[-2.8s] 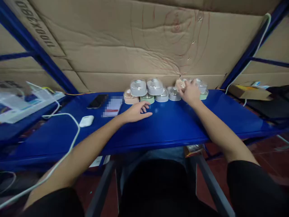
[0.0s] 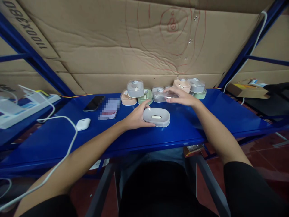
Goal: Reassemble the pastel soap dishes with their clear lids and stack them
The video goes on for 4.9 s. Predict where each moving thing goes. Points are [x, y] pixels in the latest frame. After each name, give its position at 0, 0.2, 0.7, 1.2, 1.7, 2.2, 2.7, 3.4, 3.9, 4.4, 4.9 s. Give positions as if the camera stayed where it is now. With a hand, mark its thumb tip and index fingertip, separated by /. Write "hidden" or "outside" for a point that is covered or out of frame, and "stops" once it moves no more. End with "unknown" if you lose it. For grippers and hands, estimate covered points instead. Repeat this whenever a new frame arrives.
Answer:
clear soap dish lid: [165, 95] [171, 90] [172, 90] [172, 90] [170, 96] [168, 101] [168, 99] [168, 99] [162, 102] [155, 110] [155, 110]
grey soap dish insert: [157, 116] [157, 116] [157, 116] [156, 113] [146, 103] [146, 104] [152, 108] [157, 115] stops
left hand: [155, 127]/[153, 101] [155, 129]/[159, 117] [155, 127]/[159, 117] [155, 123]/[157, 116] [147, 106]/[142, 107] [147, 106]/[143, 110] [152, 114]/[148, 115] [155, 126]/[153, 118] [157, 125]/[151, 100] [154, 124]/[151, 101] [154, 123]/[153, 104]
right hand: [165, 102]/[162, 95] [167, 95]/[166, 89] [165, 96]/[166, 89] [166, 96]/[166, 89] [166, 99]/[167, 97] [168, 108]/[168, 101] [169, 107]/[169, 100] [168, 107]/[168, 99] [163, 112]/[157, 98] [157, 122]/[150, 106] [159, 123]/[152, 106]

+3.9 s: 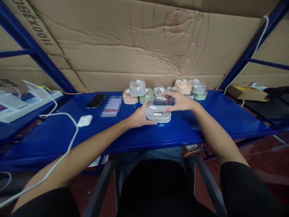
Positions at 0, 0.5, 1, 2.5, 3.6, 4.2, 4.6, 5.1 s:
clear soap dish lid: [163, 101] [156, 110] [156, 110] [195, 74] stops
grey soap dish insert: [158, 114] [156, 114] [156, 114] [195, 78] stops
clear soap dish lid: [137, 85] [137, 85] [137, 85] [137, 85] [137, 85] [140, 87] [139, 85] [160, 103]
grey soap dish insert: [137, 90] [137, 90] [137, 90] [137, 90] [137, 90] [141, 91] [139, 89] [158, 109]
left hand: [157, 125]/[152, 100] [154, 123]/[152, 100] [155, 123]/[154, 103] [147, 104]/[143, 95] [143, 103]/[140, 87] [136, 100]/[139, 86] [139, 96]/[136, 84] [150, 114]/[155, 102]
right hand: [163, 112]/[158, 97] [158, 122]/[151, 105] [160, 123]/[152, 105] [190, 80]/[203, 73] [175, 83]/[181, 74] [169, 86]/[173, 79] [172, 84]/[176, 78] [161, 114]/[156, 96]

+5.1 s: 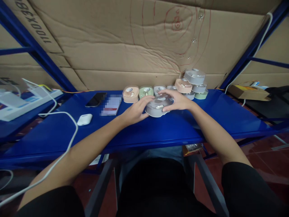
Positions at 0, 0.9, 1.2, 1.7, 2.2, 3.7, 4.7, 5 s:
clear soap dish lid: [160, 102] [156, 107] [168, 89] [166, 89] [166, 90] [166, 101] stops
grey soap dish insert: [158, 108] [157, 114] [158, 113] [158, 113] [158, 111] [140, 95] [158, 112] [159, 114]
cream soap dish base: [158, 115] [159, 122] stops
left hand: [150, 113]/[155, 102] [152, 122]/[154, 98] [155, 126]/[160, 110] [154, 123]/[159, 115] [155, 121]/[156, 116] [142, 103]/[137, 99] [154, 121]/[153, 115] [155, 125]/[155, 116]
right hand: [162, 113]/[156, 95] [156, 116]/[154, 101] [164, 95]/[167, 87] [163, 96]/[166, 87] [162, 96]/[166, 87] [164, 109]/[169, 102] [164, 102]/[168, 102] [164, 103]/[168, 102]

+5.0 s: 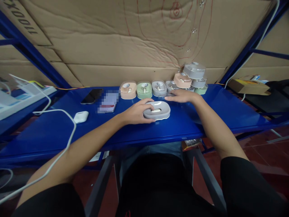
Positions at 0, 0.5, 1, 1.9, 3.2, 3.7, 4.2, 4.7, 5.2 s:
clear soap dish lid: [165, 95] [159, 98] [153, 104] [154, 104] [214, 49] [218, 80] [214, 83] [208, 54] [165, 75]
grey soap dish insert: [157, 110] [156, 109] [154, 109] [154, 108] [210, 52] [217, 82] [213, 86] [208, 58] [165, 79]
left hand: [154, 121]/[153, 113] [155, 120]/[149, 92] [154, 119]/[150, 93] [153, 117]/[151, 97] [147, 103]/[145, 88] [146, 103]/[146, 92] [147, 104]/[146, 94] [147, 104]/[147, 98] [147, 105]/[147, 100]
right hand: [163, 99]/[167, 98] [157, 107]/[156, 94] [152, 115]/[150, 99] [158, 119]/[150, 98] [210, 59]/[223, 49] [213, 86]/[226, 81] [209, 89]/[221, 83] [199, 70]/[220, 51] [160, 79]/[170, 73]

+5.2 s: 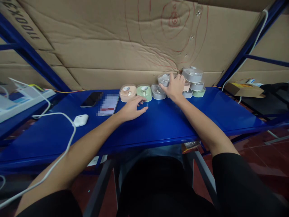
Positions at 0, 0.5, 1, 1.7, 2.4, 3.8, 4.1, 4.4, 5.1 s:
clear soap dish lid: [144, 91] [144, 91] [144, 91] [149, 102] [150, 108] [164, 96] [164, 98] [167, 90] [165, 89]
green soap dish insert: [144, 95] [144, 95] [144, 95] [149, 107] [150, 113] [144, 98] [143, 100] [147, 98] [154, 110]
cream soap dish base: hidden hidden hidden hidden [155, 122] [152, 113] stops
left hand: [147, 108]/[147, 103] [147, 109]/[147, 105] [147, 108]/[147, 104] [141, 99]/[141, 97] [151, 123]/[149, 98] [145, 101]/[141, 102] [144, 101]/[138, 103] [146, 102]/[144, 103] [152, 120]/[150, 112]
right hand: [159, 82]/[169, 77] [157, 84]/[167, 81] [151, 95]/[153, 83] [143, 103]/[147, 98] [151, 120]/[144, 104] [163, 103]/[163, 95] [163, 106]/[164, 98] [165, 97]/[166, 91] [164, 96]/[165, 90]

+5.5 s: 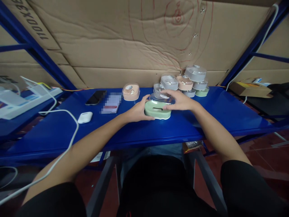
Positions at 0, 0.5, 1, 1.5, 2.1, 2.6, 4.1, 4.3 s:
clear soap dish lid: [162, 98] [156, 107] [156, 106] [156, 104] [179, 65] [176, 69] [179, 71] [179, 71]
green soap dish insert: [158, 110] [156, 111] [156, 111] [156, 109] [179, 69] [176, 73] [179, 76] [179, 76]
peach soap dish with clear lid: [131, 92] [131, 92] [131, 92] [131, 92] [133, 91] [137, 95] [154, 109] [155, 110]
left hand: [155, 120]/[152, 95] [154, 121]/[151, 97] [154, 120]/[153, 97] [153, 117]/[151, 99] [139, 102]/[137, 91] [143, 102]/[138, 94] [154, 123]/[155, 101] [154, 121]/[156, 100]
right hand: [162, 110]/[157, 95] [158, 118]/[152, 101] [157, 118]/[151, 101] [160, 118]/[152, 98] [174, 75]/[185, 63] [171, 73]/[182, 70] [154, 121]/[147, 101] [155, 119]/[150, 100]

